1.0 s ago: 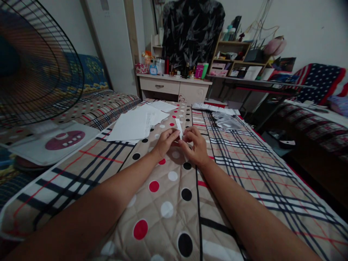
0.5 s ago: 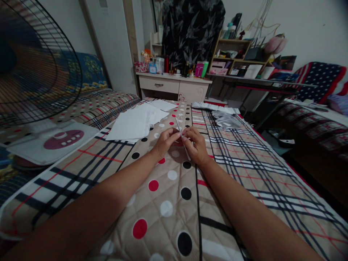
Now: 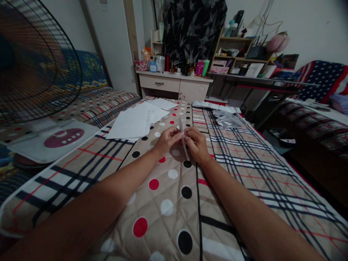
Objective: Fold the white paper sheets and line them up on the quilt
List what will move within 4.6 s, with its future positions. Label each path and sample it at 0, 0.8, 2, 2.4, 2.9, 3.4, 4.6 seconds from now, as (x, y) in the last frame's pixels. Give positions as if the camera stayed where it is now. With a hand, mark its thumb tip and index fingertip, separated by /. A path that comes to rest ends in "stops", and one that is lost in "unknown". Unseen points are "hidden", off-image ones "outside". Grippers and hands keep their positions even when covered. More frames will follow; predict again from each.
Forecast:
folded white paper: (183, 136) (179, 131) (189, 129) (189, 130) (187, 126) (185, 126) (186, 130)
left hand: (184, 134)/(181, 136) (180, 137)/(179, 132) (179, 129)/(188, 129) (182, 135)/(184, 134) (187, 128)/(185, 127) (188, 129)/(187, 122) (184, 123)/(186, 123)
right hand: (186, 137)/(184, 142) (183, 139)/(182, 142) (192, 127)/(192, 130) (192, 128)/(193, 132) (195, 120)/(192, 125) (188, 127)/(190, 125) (188, 124)/(192, 130)

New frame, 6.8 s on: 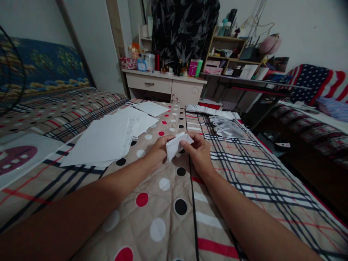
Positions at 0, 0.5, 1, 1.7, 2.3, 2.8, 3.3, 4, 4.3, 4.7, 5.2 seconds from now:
folded white paper: (177, 144) (178, 146) (178, 145) (178, 150) (183, 152) (181, 151) (178, 148) (186, 139) (188, 139) (179, 153) (177, 142)
left hand: (182, 137)/(181, 140) (177, 135)/(176, 134) (178, 143)/(179, 132) (176, 139)/(177, 140) (181, 144)/(181, 145) (184, 142)/(179, 142) (178, 138)/(175, 138) (180, 146)/(178, 155) (185, 147)/(174, 156) (184, 145)/(180, 146) (177, 140)/(177, 141)
right hand: (181, 141)/(183, 138) (185, 137)/(181, 139) (183, 140)/(183, 141) (181, 141)/(188, 149) (188, 140)/(188, 148) (188, 138)/(189, 148) (182, 140)/(185, 146) (191, 135)/(192, 140) (194, 135)/(193, 140) (183, 141)/(185, 149) (181, 144)/(183, 145)

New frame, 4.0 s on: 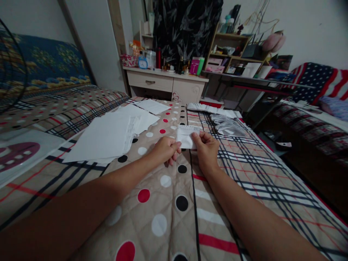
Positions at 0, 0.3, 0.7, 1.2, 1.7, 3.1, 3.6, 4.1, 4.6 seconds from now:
folded white paper: (187, 137) (189, 137) (180, 150) (178, 139) (182, 141) (172, 149) (182, 143) (185, 145) (179, 146)
left hand: (182, 144)/(180, 152) (186, 145)/(175, 154) (185, 142)/(181, 144) (179, 138)/(179, 138) (181, 141)/(184, 138) (177, 132)/(173, 138) (162, 122)/(157, 133) (184, 148)/(187, 145) (180, 135)/(179, 135)
right hand: (193, 133)/(193, 138) (195, 133)/(195, 138) (184, 139)/(186, 146) (183, 142)/(185, 143) (186, 143)/(186, 144) (176, 142)/(179, 151) (188, 137)/(189, 145) (187, 140)/(191, 147) (187, 136)/(184, 142)

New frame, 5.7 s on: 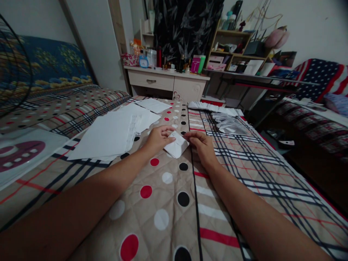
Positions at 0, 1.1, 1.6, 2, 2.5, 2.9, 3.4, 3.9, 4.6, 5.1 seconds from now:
left hand: (177, 140)/(175, 130) (177, 149)/(174, 138) (177, 148)/(175, 147) (167, 152)/(171, 146) (166, 149)/(171, 148) (167, 150)/(172, 153) (164, 150)/(171, 153) (163, 150)/(170, 155) (162, 152)/(169, 157) (174, 159)/(169, 141)
right hand: (188, 140)/(184, 137) (182, 149)/(179, 139) (177, 147)/(178, 147) (178, 149)/(178, 149) (182, 152)/(180, 151) (186, 153)/(179, 155) (187, 154)/(179, 157) (187, 154)/(178, 156) (192, 153)/(185, 156) (181, 154)/(186, 149)

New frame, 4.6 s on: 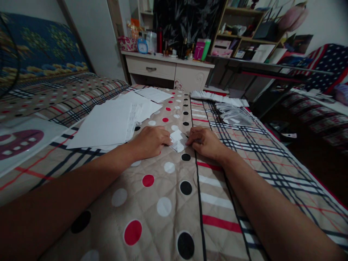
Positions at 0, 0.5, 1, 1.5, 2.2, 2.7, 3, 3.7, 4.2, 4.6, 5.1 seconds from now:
folded white paper: (177, 141) (177, 139) (177, 134) (178, 134) (175, 132) (175, 134) (171, 121) (179, 129) (176, 146) stops
left hand: (164, 143)/(170, 147) (176, 149)/(171, 132) (175, 137)/(170, 139) (173, 121)/(170, 141) (181, 135)/(173, 137) (169, 120)/(167, 138) (165, 111)/(162, 132) (170, 121)/(173, 128) (176, 148)/(174, 143) (176, 149)/(176, 149) (176, 147)/(175, 147)
right hand: (194, 144)/(187, 147) (183, 144)/(188, 139) (181, 139)/(188, 139) (182, 138)/(191, 139) (177, 133)/(178, 137) (181, 136)/(184, 140) (184, 128)/(183, 127) (182, 130)/(181, 130) (179, 148)/(178, 139) (182, 149)/(184, 147) (176, 148)/(180, 148)

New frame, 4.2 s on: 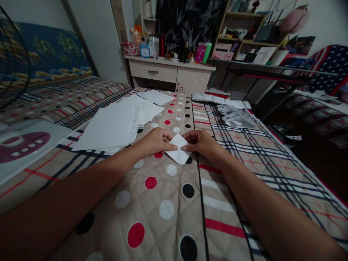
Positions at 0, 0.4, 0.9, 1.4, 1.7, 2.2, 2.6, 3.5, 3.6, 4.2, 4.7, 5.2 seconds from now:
folded white paper: (178, 149) (180, 153) (179, 150) (180, 151) (179, 149) (178, 153) (179, 153) (179, 155) (178, 155) (178, 156) (176, 151) (177, 144)
left hand: (178, 150)/(176, 145) (178, 151)/(178, 151) (179, 149)/(177, 149) (173, 149)/(174, 146) (173, 148)/(172, 144) (172, 146)/(175, 151) (174, 150)/(177, 150) (170, 150)/(176, 155) (170, 150)/(176, 155) (169, 151)/(177, 157) (178, 156)/(176, 147) (179, 149)/(172, 146)
right hand: (181, 150)/(180, 141) (184, 151)/(186, 150) (178, 150)/(182, 150) (182, 150)/(186, 150) (184, 148)/(183, 147) (183, 148)/(182, 152) (190, 150)/(181, 152) (189, 153)/(183, 160) (189, 153)/(183, 160) (190, 154)/(183, 160) (182, 155)/(181, 152) (181, 147)/(185, 146)

